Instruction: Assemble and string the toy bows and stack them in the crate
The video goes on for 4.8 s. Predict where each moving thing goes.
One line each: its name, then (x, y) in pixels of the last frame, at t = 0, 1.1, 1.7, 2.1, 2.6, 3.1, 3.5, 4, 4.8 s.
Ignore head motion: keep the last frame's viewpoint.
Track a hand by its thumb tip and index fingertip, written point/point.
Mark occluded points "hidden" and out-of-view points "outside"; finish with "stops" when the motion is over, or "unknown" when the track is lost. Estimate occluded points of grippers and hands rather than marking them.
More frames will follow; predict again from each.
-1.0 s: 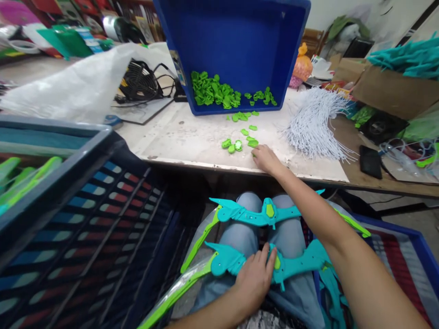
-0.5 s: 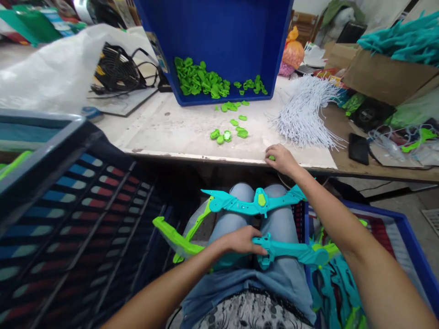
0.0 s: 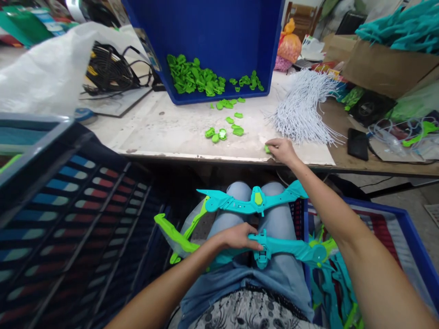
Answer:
teal and green toy bow: (262, 247) (262, 245) (264, 259) (255, 266) (258, 261) stops
small green plastic cap: (267, 149) (263, 256) hidden hidden hidden hidden hidden hidden hidden
small green plastic cap: (238, 133) (238, 133) (238, 133) (238, 132) (257, 148) (263, 164) (256, 200) (258, 198) (258, 203)
left hand: (263, 251)/(255, 249) (266, 253)/(258, 246) (261, 269)/(266, 252) (246, 278)/(257, 247) (259, 213)/(258, 186) unknown
right hand: (270, 147)/(263, 146) (262, 258)/(262, 247) (270, 238)/(264, 232) (240, 129)/(239, 127) (265, 149)/(257, 148) (260, 167)/(261, 161) (257, 205)/(254, 200) (255, 201)/(257, 198) (257, 203)/(256, 192)

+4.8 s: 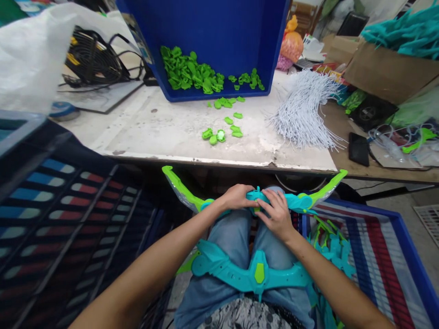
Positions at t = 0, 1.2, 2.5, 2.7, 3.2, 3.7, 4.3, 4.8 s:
teal and green toy bow: (258, 198) (252, 210) (248, 209) stops
white bowstring: hidden (313, 132) (347, 169) (348, 172) (350, 171) (362, 164) (368, 176) (355, 199)
white bowstring: hidden (313, 132) (360, 166) (361, 174) (359, 174) (362, 164) (368, 176) (357, 197)
left hand: (260, 205)/(254, 200) (239, 219)/(261, 219) (248, 225)/(259, 217) (254, 225)/(264, 215) (336, 209)/(329, 204) (350, 193)/(344, 194) (309, 140)/(304, 143) (328, 197)/(320, 194)
right hand: (257, 211)/(256, 199) (319, 140)/(319, 138) (349, 197)/(351, 197) (351, 203)/(355, 205) (350, 206)/(348, 207) (357, 198)/(350, 200) (387, 214)/(379, 214) (379, 264)/(372, 265)

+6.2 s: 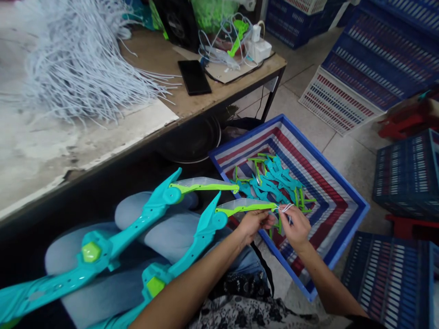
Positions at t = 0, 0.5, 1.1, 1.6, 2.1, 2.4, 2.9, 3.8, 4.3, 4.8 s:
teal and green toy bow: (156, 283) (157, 283) (143, 293) (150, 285) (151, 284) (151, 284) (155, 293) stops
teal and green toy bow: (93, 252) (93, 252) (93, 252) (93, 252) (93, 252) (93, 252) (93, 252) (84, 259) (102, 247) (98, 251)
white bowstring: (283, 207) (277, 194) (248, 198) (254, 197) (261, 196) (260, 192) (233, 201) (223, 193) (229, 199) (242, 218)
white bowstring: (268, 190) (267, 186) (253, 186) (281, 181) (257, 183) (258, 171) (244, 176) (226, 179) (183, 214) (78, 297)
left hand: (273, 211)/(274, 213) (279, 210)/(276, 214) (269, 222)/(266, 226) unknown
right hand: (281, 210)/(278, 212) (277, 209)/(273, 210) (250, 198)/(250, 198) (252, 196)/(253, 199) (261, 184)/(265, 187) (261, 178)/(263, 180) (238, 185)/(241, 187) (228, 188)/(227, 180) (232, 179)/(230, 166) (254, 190)/(249, 181)

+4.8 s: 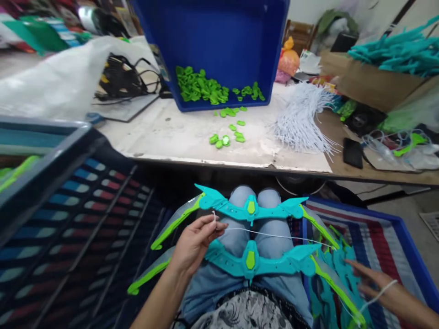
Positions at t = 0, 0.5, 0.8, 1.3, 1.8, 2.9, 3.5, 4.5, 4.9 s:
teal and green toy bow: (251, 208) (251, 208) (252, 214) (260, 201) (257, 200) (236, 215) (238, 224) (239, 218) (240, 218)
white bowstring: (377, 296) outside (209, 315) stops
white bowstring: (271, 235) (275, 242) (271, 248) (232, 233) (225, 223) (232, 242) (239, 260) (245, 274) (248, 276)
left hand: (219, 223)/(216, 218) (217, 200)/(215, 199) (209, 219)/(207, 219) (161, 210)/(166, 213) (163, 195)/(168, 199) (178, 205)/(182, 198) (188, 206)/(203, 209) (184, 210)/(187, 210) (189, 217)/(191, 213)
right hand: (357, 272)/(350, 257) (246, 262)/(245, 265) (233, 218)/(227, 203) (243, 203)/(233, 196) (241, 202)/(231, 196) (179, 201)/(184, 204) (188, 197)/(189, 204) (187, 211)/(173, 205) (185, 213)/(184, 217)

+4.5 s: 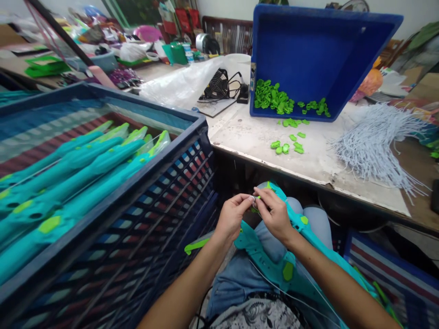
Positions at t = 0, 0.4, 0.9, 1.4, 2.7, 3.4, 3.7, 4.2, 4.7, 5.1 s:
teal and green toy bow: (287, 271) (287, 271) (287, 271) (287, 271) (287, 271) (287, 271) (287, 271) (291, 290) (292, 300) (298, 306)
teal and green toy bow: (303, 224) (304, 225) (304, 227) (299, 229) (314, 229) (314, 219) (309, 221) (308, 228) stops
white bowstring: (288, 295) (288, 295) (288, 295) (288, 295) (288, 295) (288, 295) (299, 303) (288, 323) outside outside
white bowstring: (309, 279) (311, 281) (305, 289) (303, 293) (279, 267) (306, 252) (293, 244) (238, 213) stops
left hand: (256, 198)/(255, 199) (259, 206)/(259, 203) (264, 215)/(265, 222) (263, 209)/(258, 210) (250, 218)/(237, 222) (235, 217)/(233, 226) (257, 278)/(256, 286) (253, 283)/(249, 287) (199, 276)/(206, 274) (208, 239)/(214, 235)
right hand: (257, 200)/(249, 192) (257, 201)/(253, 205) (266, 209)/(264, 215) (271, 186)/(271, 189) (271, 194)/(265, 195) (273, 184)/(273, 181) (276, 199)/(272, 197) (251, 246)/(245, 242) (226, 242)/(219, 221) (233, 242)/(228, 221)

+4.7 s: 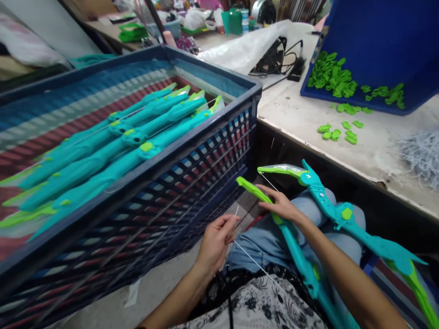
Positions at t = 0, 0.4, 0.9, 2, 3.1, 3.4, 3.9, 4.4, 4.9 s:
teal and green toy bow: (309, 272) (315, 278) (314, 275) (291, 249) (280, 230) (279, 222) (261, 194) (284, 229) (289, 231)
white bowstring: (257, 263) (260, 256) (259, 252) (247, 240) (251, 224) (273, 197) (270, 232) (269, 219) (281, 230)
left hand: (240, 217)/(241, 221) (250, 192)/(253, 192) (249, 187)/(253, 189) (255, 191)/(254, 184) (252, 185)/(256, 181) (262, 180)/(267, 182) (250, 174)/(254, 179) (265, 174)/(262, 181) (267, 169)/(263, 176)
right hand: (257, 205)/(252, 187) (266, 205)/(260, 189) (265, 205)/(260, 188) (260, 210)/(256, 194) (256, 175)/(261, 180) (280, 149)/(284, 152) (256, 187)/(253, 190) (265, 175)/(261, 177) (266, 178)/(258, 174)

